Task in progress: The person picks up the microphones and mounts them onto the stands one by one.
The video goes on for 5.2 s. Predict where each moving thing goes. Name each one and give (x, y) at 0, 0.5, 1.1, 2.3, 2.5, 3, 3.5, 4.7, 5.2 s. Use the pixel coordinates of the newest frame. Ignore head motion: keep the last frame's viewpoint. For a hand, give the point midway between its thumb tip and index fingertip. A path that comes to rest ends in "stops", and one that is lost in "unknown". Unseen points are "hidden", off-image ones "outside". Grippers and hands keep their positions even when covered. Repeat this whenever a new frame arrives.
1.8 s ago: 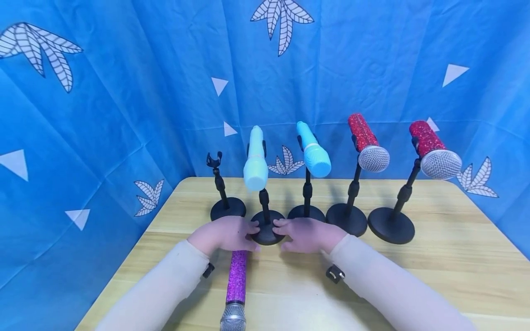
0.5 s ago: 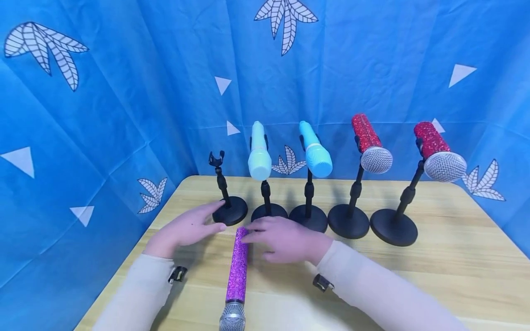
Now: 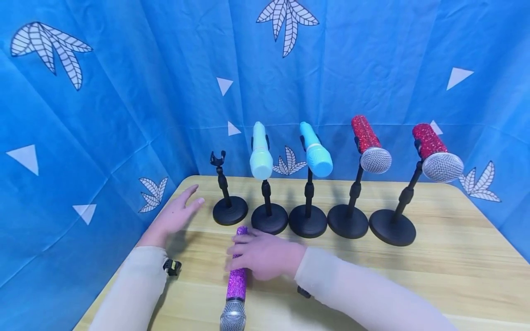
purple glitter microphone: (237, 280) (249, 278) (267, 238) (281, 223) (286, 215) (302, 203) (294, 203) (292, 196) (292, 201)
black microphone stand: (225, 194) (225, 194) (226, 194) (232, 230) (243, 237) (276, 250) (288, 259) (293, 257) (293, 258)
left hand: (195, 191) (201, 186) (215, 172) (226, 215) (240, 223) (274, 241) (288, 251) (283, 251) (282, 251)
right hand: (235, 271) (252, 273) (268, 238) (275, 226) (279, 218) (286, 207) (280, 201) (274, 220) (274, 222)

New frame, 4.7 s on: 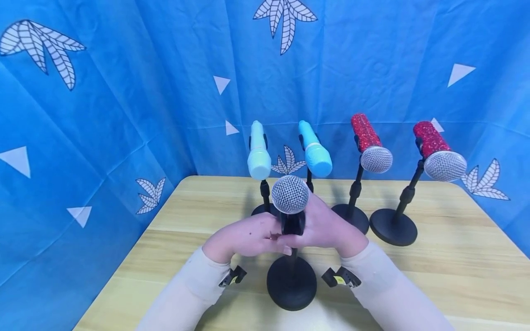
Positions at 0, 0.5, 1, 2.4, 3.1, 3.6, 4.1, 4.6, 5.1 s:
purple glitter microphone: (291, 197) (290, 202) (292, 217) (291, 234) (292, 235) (293, 233) (293, 227) stops
black microphone stand: (292, 259) (292, 260) (292, 263) (292, 291) (292, 296) (291, 296) (291, 290) stops
left hand: (281, 253) (280, 253) (292, 249) (277, 248) (283, 248) (285, 245) stops
right hand: (273, 222) (272, 224) (273, 225) (267, 231) (268, 231) (269, 227) (279, 216) (298, 233) (292, 281)

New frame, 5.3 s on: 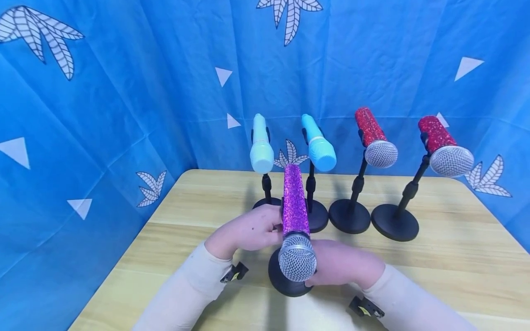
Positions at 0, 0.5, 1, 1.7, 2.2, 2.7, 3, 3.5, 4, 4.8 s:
black microphone stand: (290, 284) (290, 284) (290, 284) (290, 281) (290, 273) (289, 275) (291, 284) (290, 282) (289, 275) (291, 264)

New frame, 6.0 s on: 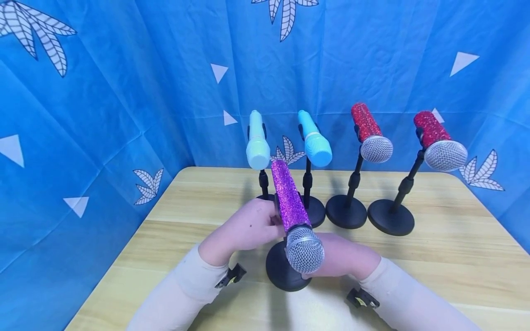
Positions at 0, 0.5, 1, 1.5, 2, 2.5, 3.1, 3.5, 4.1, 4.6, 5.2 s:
purple glitter microphone: (294, 215) (292, 215) (291, 215) (291, 214) (293, 207) (296, 195) stops
black microphone stand: (287, 267) (288, 275) (290, 277) (289, 277) (289, 272) (289, 260) stops
left hand: (285, 229) (285, 227) (285, 226) (285, 224) (281, 218) (286, 209) stops
right hand: (298, 267) (295, 265) (287, 235) (284, 235) (290, 241) (283, 238) (283, 234) (283, 227) unknown

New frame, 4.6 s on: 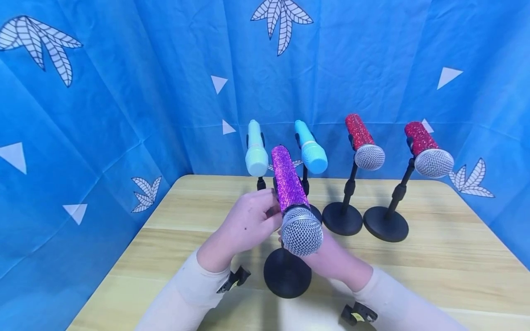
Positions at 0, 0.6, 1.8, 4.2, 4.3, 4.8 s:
left hand: (282, 213) (282, 213) (282, 213) (284, 216) (284, 226) (274, 273)

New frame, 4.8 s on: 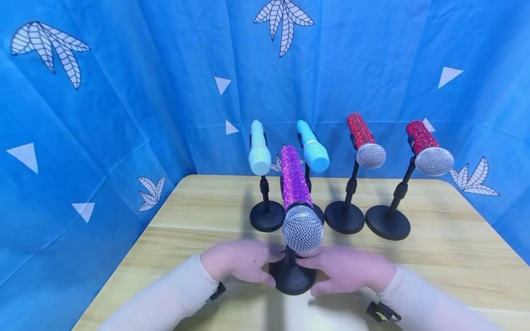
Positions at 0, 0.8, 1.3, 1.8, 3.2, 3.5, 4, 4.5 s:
purple glitter microphone: (296, 198) (311, 234) (309, 241) (272, 216) (210, 155) (213, 154) stops
black microphone stand: (292, 262) (294, 274) (291, 281) (266, 268) (223, 207) (224, 205) (225, 203) (226, 201)
black microphone stand: (265, 196) (265, 196) (265, 196) (265, 196) (265, 196) (265, 196) (265, 196) (252, 200)
left hand: (277, 270) (270, 302) (265, 316) (249, 295) (222, 232) (222, 229) (223, 227) (223, 224)
right hand: (299, 277) (304, 299) (294, 310) (273, 290) (225, 226) (226, 225) (239, 225) (252, 231)

